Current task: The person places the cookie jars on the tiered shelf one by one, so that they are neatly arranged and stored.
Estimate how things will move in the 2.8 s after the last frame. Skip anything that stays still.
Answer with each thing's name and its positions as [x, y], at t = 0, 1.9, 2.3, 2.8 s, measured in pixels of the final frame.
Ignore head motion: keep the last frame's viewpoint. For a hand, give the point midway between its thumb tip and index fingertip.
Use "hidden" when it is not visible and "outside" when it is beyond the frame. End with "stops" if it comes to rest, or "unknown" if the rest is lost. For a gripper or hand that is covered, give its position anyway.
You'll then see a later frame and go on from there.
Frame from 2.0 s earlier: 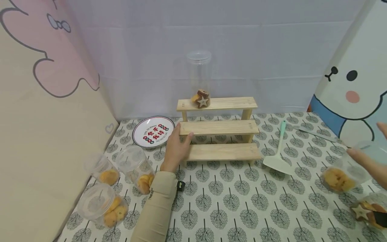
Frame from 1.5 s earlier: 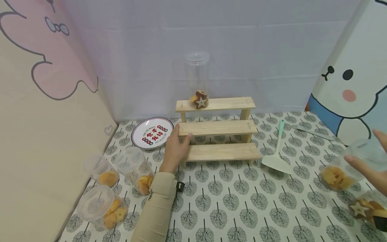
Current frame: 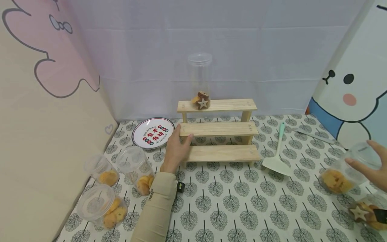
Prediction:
clear jar with golden cookies: [351, 169] [352, 155] [343, 129] [321, 102]
right hand: [362, 147] [365, 127] [353, 98] [326, 73]

